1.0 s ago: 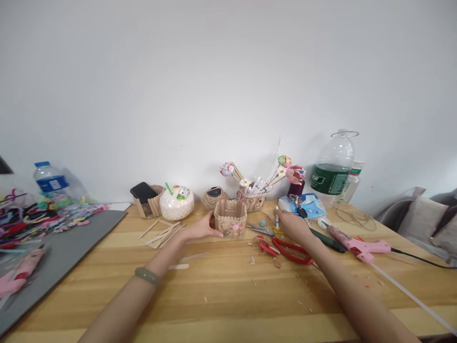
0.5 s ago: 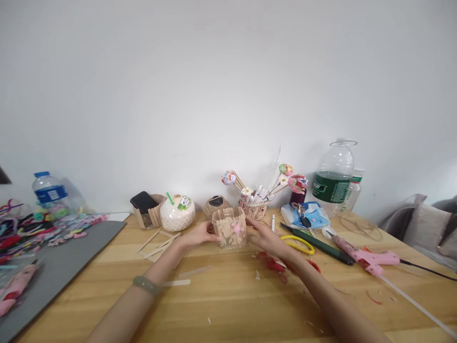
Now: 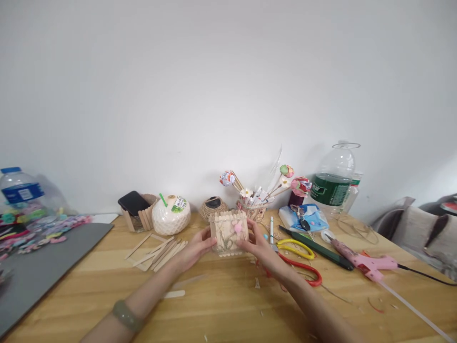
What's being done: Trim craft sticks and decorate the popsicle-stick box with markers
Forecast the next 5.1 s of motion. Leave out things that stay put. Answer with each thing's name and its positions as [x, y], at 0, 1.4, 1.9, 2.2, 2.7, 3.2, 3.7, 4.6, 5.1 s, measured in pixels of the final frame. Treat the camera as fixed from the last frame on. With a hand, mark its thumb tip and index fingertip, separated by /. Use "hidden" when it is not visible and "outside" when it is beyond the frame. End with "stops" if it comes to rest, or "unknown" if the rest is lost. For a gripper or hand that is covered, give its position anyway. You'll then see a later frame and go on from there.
popsicle-stick box with pink pompom and twine bow: [229, 233] [220, 243] stops
left hand: [217, 238]/[222, 224] [203, 222]/[211, 219] [203, 221]/[212, 220] unknown
right hand: [237, 240]/[240, 220] [230, 255]/[229, 227] [258, 200]/[260, 193] [258, 199]/[259, 194] [257, 191]/[257, 186] [257, 193]/[258, 189] [256, 187]/[257, 184] [261, 195]/[261, 191] [250, 196]/[250, 192]

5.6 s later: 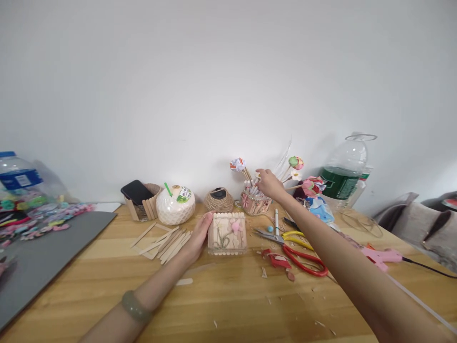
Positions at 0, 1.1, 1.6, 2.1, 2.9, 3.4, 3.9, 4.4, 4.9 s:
white marker with brown band: hidden hidden hidden hidden hidden hidden [271, 199] [265, 215] [270, 245]
left hand: [211, 214]/[217, 213] [211, 212]/[219, 212] [210, 213]/[218, 212] [211, 213]/[217, 213] [211, 213]/[217, 212] [210, 214]/[218, 213] [211, 214]/[217, 213] [212, 219]/[216, 209] [224, 212]/[228, 203]
right hand: [256, 180]/[257, 174] [249, 184]/[250, 178] [260, 179]/[261, 175] [253, 188]/[252, 183] [248, 185]/[248, 179] [243, 174]/[245, 171] [274, 174]/[269, 176] [272, 192]/[267, 188] [265, 218]/[251, 218]

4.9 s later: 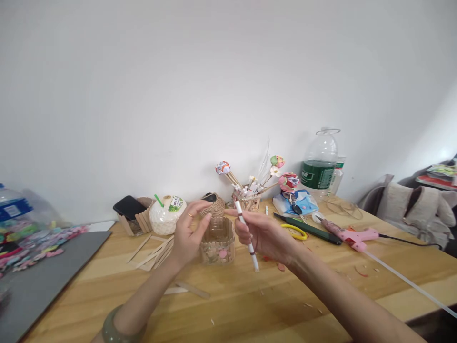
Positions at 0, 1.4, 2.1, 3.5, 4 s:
popsicle-stick box with pink pompom and twine bow: [217, 242] [217, 242] [220, 227] [211, 231] [211, 231]
white marker with brown band: [247, 236] [257, 253] [258, 199] [250, 216] [250, 217]
white marker cap: hidden [196, 268] [209, 280] stops
left hand: [208, 214]/[211, 205] [199, 271]/[189, 254] [212, 215]/[212, 225] [208, 221]/[201, 233] [208, 221]/[201, 233]
right hand: [241, 213]/[231, 216] [262, 258]/[265, 270] [250, 203]/[251, 211] [225, 218]/[235, 226] [224, 218]/[233, 226]

